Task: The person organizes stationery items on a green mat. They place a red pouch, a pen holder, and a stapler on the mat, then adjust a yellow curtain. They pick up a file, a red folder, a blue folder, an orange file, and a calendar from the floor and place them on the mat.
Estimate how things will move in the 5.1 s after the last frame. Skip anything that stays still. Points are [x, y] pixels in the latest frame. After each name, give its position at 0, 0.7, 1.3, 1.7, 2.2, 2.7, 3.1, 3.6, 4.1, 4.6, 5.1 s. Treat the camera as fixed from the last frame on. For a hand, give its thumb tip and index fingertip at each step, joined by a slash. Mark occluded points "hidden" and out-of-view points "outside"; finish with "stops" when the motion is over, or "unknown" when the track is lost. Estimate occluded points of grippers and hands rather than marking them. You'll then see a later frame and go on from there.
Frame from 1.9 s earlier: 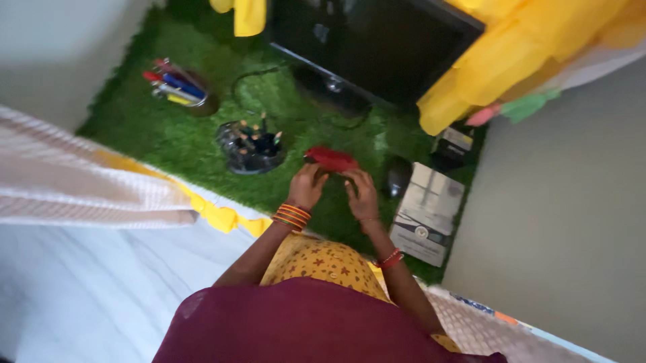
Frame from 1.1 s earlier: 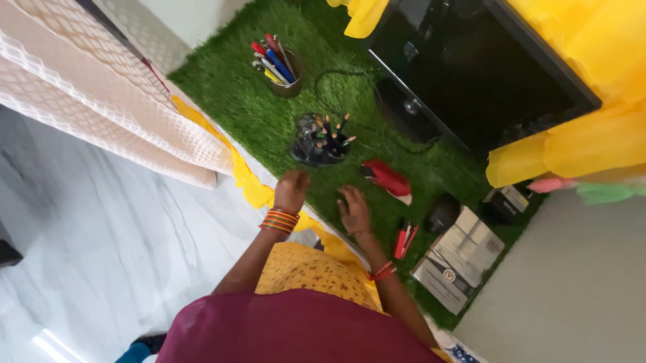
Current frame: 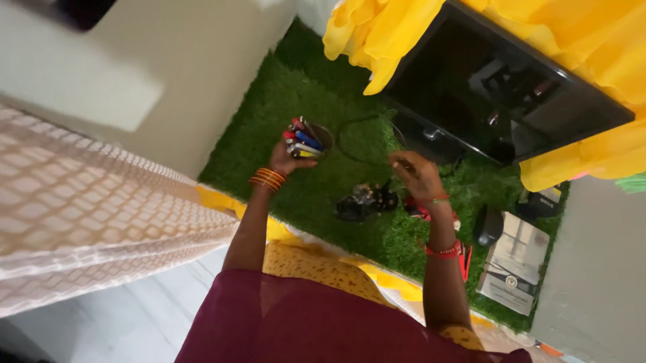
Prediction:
round cup of pens: [309, 140] [359, 118] [348, 114] [400, 141] stops
black ornamental pencil holder: [366, 201] [366, 201] [366, 201] [366, 201] [366, 201] [366, 201] [366, 201] [366, 201] [383, 217] [398, 210] [435, 213]
black computer mouse: [489, 225] [489, 225] [489, 225] [489, 225] [489, 225] [489, 225] [489, 225] [489, 225] [499, 242] [476, 223] [455, 221]
left hand: [289, 131]/[302, 129] [357, 139]/[353, 112] [351, 138]/[347, 114] [326, 144]/[322, 113] [303, 171]/[291, 150] [305, 192]/[297, 171] [319, 224]/[312, 202] [347, 220]/[342, 202] [362, 212]/[344, 191] [371, 210]/[367, 193] [396, 213]/[399, 189]
right hand: [394, 165]/[392, 155] [379, 135]/[383, 121] [366, 131]/[367, 117] [384, 160]/[388, 147] [373, 237]/[380, 222] [379, 265]/[390, 247] [401, 319]/[416, 305] [397, 318]/[403, 308] [486, 258]/[512, 256] [468, 233]/[497, 226] [442, 231]/[473, 224]

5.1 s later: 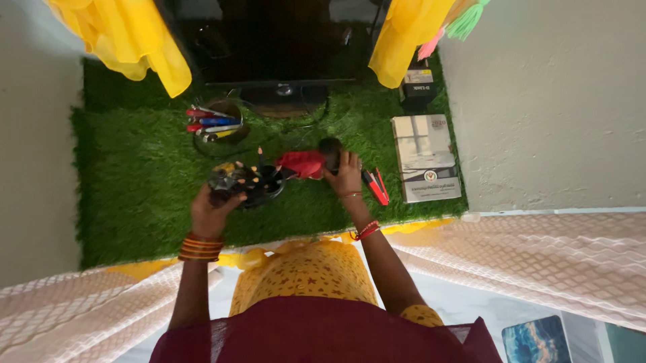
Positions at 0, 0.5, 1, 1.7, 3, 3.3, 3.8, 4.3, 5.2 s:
black ornamental pencil holder: [245, 184] [227, 183] [224, 194] [223, 199] [370, 133] [365, 126] stops
black computer mouse: [330, 154] [328, 156] [329, 136] [333, 171] stops
left hand: [241, 196]/[229, 174] [219, 197]/[205, 177] [212, 208]/[198, 186] [210, 212]/[193, 188] [370, 133]/[366, 112] [365, 123]/[361, 109] [361, 120]/[356, 105] [360, 126]/[354, 105] [363, 130]/[355, 109]
right hand: [324, 171]/[342, 149] [326, 181]/[333, 143] [323, 152]/[337, 121] [323, 109]/[329, 108] [390, 149]/[396, 126] [388, 143]/[399, 123] [381, 136]/[393, 116] [376, 135]/[392, 111] [373, 138]/[387, 119]

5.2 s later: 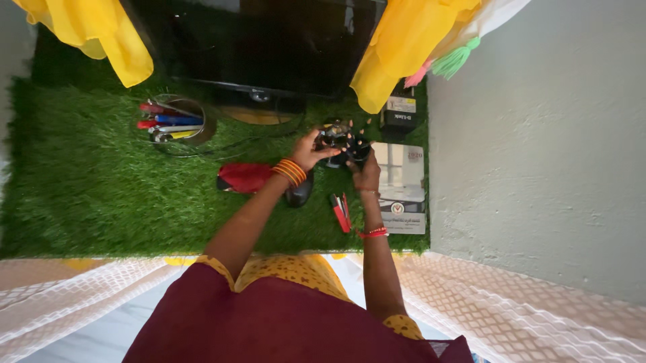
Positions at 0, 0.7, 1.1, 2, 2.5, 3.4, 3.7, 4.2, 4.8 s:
black ornamental pencil holder: [342, 143] [346, 138] [346, 145] [365, 118] [385, 99] [385, 90] [379, 92] [356, 86] [356, 86]
black D-Link router: [400, 114] [400, 114] [403, 113] [411, 107] stops
left hand: [336, 153]/[332, 131] [340, 148]/[331, 125] [341, 153]/[330, 131] [362, 122]/[348, 104] [379, 103]/[363, 85] [379, 96]/[359, 76] [377, 103]/[353, 82] [291, 170]/[281, 147] [152, 176]/[138, 168]
right hand: [347, 162]/[363, 145] [378, 144]/[394, 130] [386, 126]/[418, 111] [378, 138]/[395, 110] [394, 123]/[412, 102] [393, 115]/[405, 94] [382, 126]/[403, 106] [317, 178]/[330, 157] [187, 149]/[183, 128]

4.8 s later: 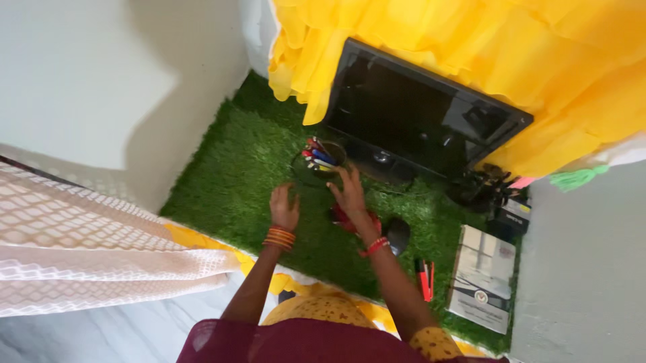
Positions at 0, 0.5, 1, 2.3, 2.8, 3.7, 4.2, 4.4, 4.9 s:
round cup of pens: [324, 157] [321, 156] [291, 113] [285, 94] [282, 94] [306, 154] [316, 138] [302, 116] [285, 84]
yellow ruffled curtain: [464, 45] [464, 45] [464, 45] [464, 45] [464, 45] [464, 45] [464, 45] [464, 45] [458, 0]
left hand: [297, 194]/[293, 184] [298, 170]/[294, 153] [285, 128]/[275, 103] [295, 112]/[275, 98] [292, 115]/[275, 104] [313, 177]/[298, 164] [326, 161]/[311, 146] [314, 143]/[295, 130] [304, 112]/[287, 101]
right hand: [330, 184]/[336, 168] [323, 174]/[329, 166] [295, 132]/[303, 125] [297, 107]/[294, 92] [292, 112]/[292, 100] [320, 181]/[323, 161] [329, 161]/[333, 146] [327, 128]/[329, 114] [297, 47]/[314, 28]

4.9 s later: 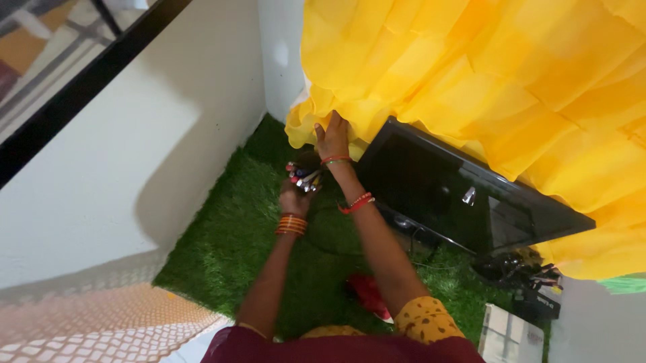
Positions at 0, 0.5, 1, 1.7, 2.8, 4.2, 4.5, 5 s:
round cup of pens: [306, 172] [306, 156] [308, 171] [291, 203] stops
yellow ruffled curtain: [474, 86] [473, 91] [492, 90] [540, 64] [599, 118] outside outside [631, 127]
left hand: [320, 187]/[303, 175] [323, 170]/[299, 161] [318, 182]/[296, 165] [285, 149]/[276, 139] [483, 123]/[488, 95] [390, 123]/[396, 107] [392, 119]/[397, 107] [356, 108]/[361, 91]
right hand: [316, 127]/[333, 110] [322, 139]/[329, 128] [330, 157]/[340, 141] [329, 157]/[337, 158] [393, 111]/[391, 85] [530, 67]/[546, 51] [546, 87]/[555, 60] [472, 72]/[477, 41]

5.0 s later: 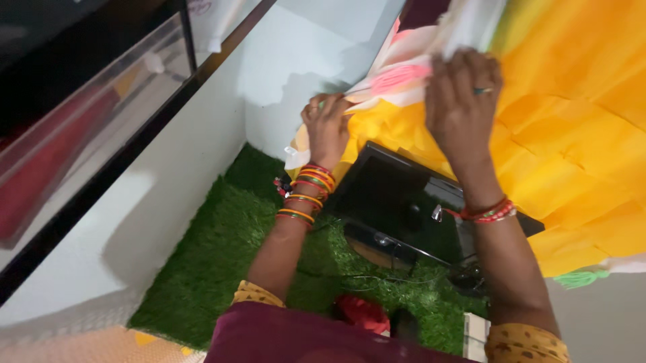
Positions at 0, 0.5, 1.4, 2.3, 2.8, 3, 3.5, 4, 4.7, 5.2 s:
yellow ruffled curtain: [550, 126] [476, 96] [472, 91] [480, 107] [494, 103] [503, 95] [505, 92] [493, 109] [472, 130] [464, 159]
left hand: [344, 119]/[349, 104] [282, 95]/[274, 89] [309, 97]/[292, 69] [289, 185]/[266, 172] [377, 4]/outside outside outside [351, 12]/[340, 12] [320, 48]/[303, 41] [284, 269]/[270, 259]
right hand: [437, 83]/[439, 61] [378, 129]/[376, 110] [328, 158]/[326, 149] [371, 335]/[368, 324] outside/[387, 349] outside/[399, 358] outside/[401, 360] outside/[402, 361] outside outside

